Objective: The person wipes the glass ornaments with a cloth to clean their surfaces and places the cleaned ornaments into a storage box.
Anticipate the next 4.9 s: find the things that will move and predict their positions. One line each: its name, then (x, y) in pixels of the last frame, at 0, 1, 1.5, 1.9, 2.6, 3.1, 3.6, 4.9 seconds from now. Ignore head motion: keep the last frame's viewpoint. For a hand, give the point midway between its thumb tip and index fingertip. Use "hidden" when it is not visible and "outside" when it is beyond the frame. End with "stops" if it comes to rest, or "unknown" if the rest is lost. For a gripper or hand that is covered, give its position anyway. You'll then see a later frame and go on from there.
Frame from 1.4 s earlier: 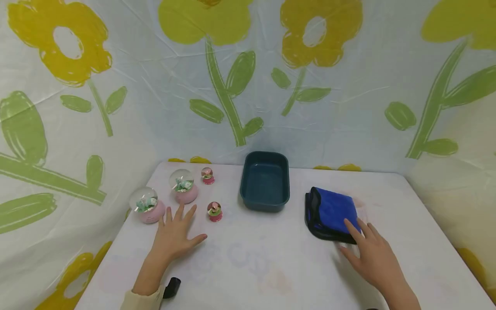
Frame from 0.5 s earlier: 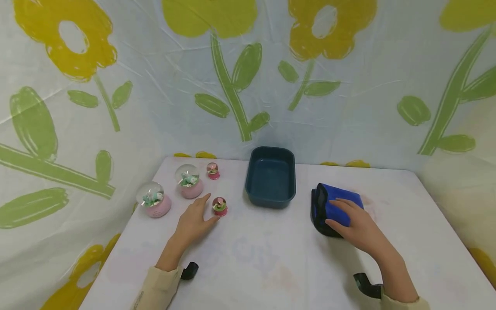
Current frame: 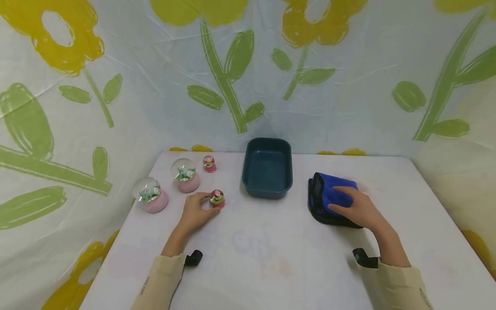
small snow globe with pink base: (218, 199) (223, 193) (231, 185) (237, 185) (263, 190) (273, 194) (278, 194) (268, 195)
blue cloth with black trim: (334, 199) (332, 194) (331, 196) (318, 198) (316, 187) (305, 190) (295, 195) (277, 199)
left hand: (223, 203) (231, 196) (240, 191) (245, 189) (267, 192) (277, 196) (282, 197) (276, 197)
right hand: (339, 199) (329, 206) (333, 202) (325, 195) (333, 173) (317, 184) (301, 193) (287, 195)

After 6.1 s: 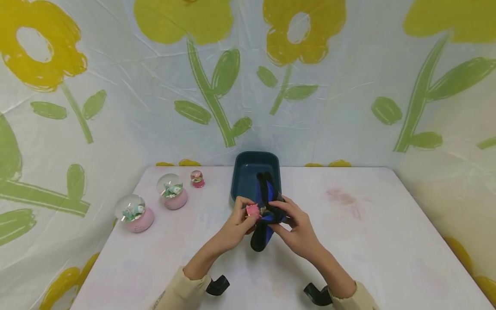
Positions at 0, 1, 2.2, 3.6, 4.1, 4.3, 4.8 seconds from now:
blue cloth with black trim: (267, 212) (264, 207) (261, 217) (265, 222) (270, 223) (269, 221) (267, 216)
left hand: (264, 211) (264, 210) (260, 210) (266, 214) (271, 219) stops
right hand: (278, 215) (274, 221) (268, 216) (273, 220) (279, 218) (277, 220) (275, 226)

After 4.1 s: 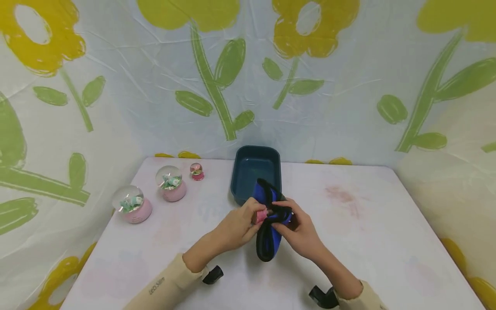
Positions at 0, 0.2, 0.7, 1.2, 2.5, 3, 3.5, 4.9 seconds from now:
small snow globe with pink base: (263, 215) (260, 216) (256, 213) (258, 215) (251, 220) (256, 222) (249, 221) (251, 209)
blue cloth with black trim: (271, 220) (270, 218) (269, 213) (269, 219) (264, 218) (266, 232) (261, 221) (276, 215)
left hand: (272, 216) (270, 217) (268, 216) (269, 217) (264, 222) (265, 226) (259, 224) (258, 207)
right hand: (281, 215) (278, 217) (276, 223) (276, 223) (272, 230) (276, 223) (268, 230) (286, 218)

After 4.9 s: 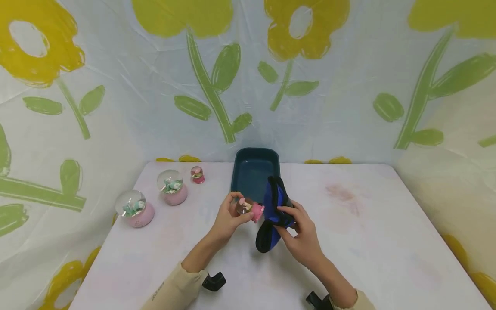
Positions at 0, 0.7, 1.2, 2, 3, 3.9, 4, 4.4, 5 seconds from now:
small snow globe with pink base: (251, 209) (251, 212) (257, 211) (259, 214) (257, 218) (255, 218) (254, 218) (255, 221) (255, 222)
blue cloth with black trim: (274, 214) (263, 217) (269, 219) (269, 225) (269, 229) (266, 225) (265, 225) (266, 237) (268, 226)
left hand: (257, 207) (263, 211) (268, 209) (269, 212) (269, 219) (264, 213) stops
right hand: (284, 218) (270, 219) (277, 215) (276, 222) (275, 220) (268, 224) (268, 222) (271, 221) (268, 228)

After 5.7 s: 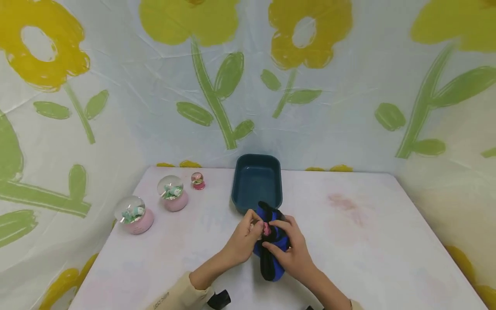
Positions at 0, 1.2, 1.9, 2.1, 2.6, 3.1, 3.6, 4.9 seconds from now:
small snow globe with pink base: (264, 229) (252, 229) (258, 220) (261, 218) (254, 194) (258, 174) (264, 166) (269, 168)
blue cloth with black trim: (272, 241) (265, 230) (271, 240) (279, 241) (289, 239) (296, 244) (299, 246) (303, 248)
left hand: (272, 225) (262, 226) (269, 217) (267, 214) (264, 193) (269, 171) (273, 163) (278, 167)
right hand: (275, 234) (266, 235) (276, 222) (282, 222) (292, 226) (299, 229) (302, 231) (306, 234)

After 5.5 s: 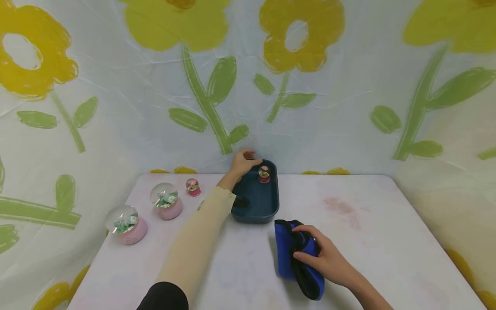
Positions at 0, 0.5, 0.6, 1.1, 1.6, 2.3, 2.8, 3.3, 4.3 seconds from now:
blue cloth with black trim: (298, 257) (290, 252) (289, 251) (285, 248) (277, 245) (273, 254) (267, 255) (271, 256) (278, 235)
large snow globe with pale pink base: (167, 201) (167, 201) (167, 201) (167, 201) (167, 201) (164, 204) (165, 203) (174, 206) (201, 205)
left hand: (266, 156) (237, 142) (229, 143) (175, 176) (167, 211) (174, 207) (178, 203) (183, 206) (202, 199)
right hand: (301, 242) (294, 237) (293, 236) (290, 233) (282, 232) (277, 239) (272, 239) (275, 239) (291, 220)

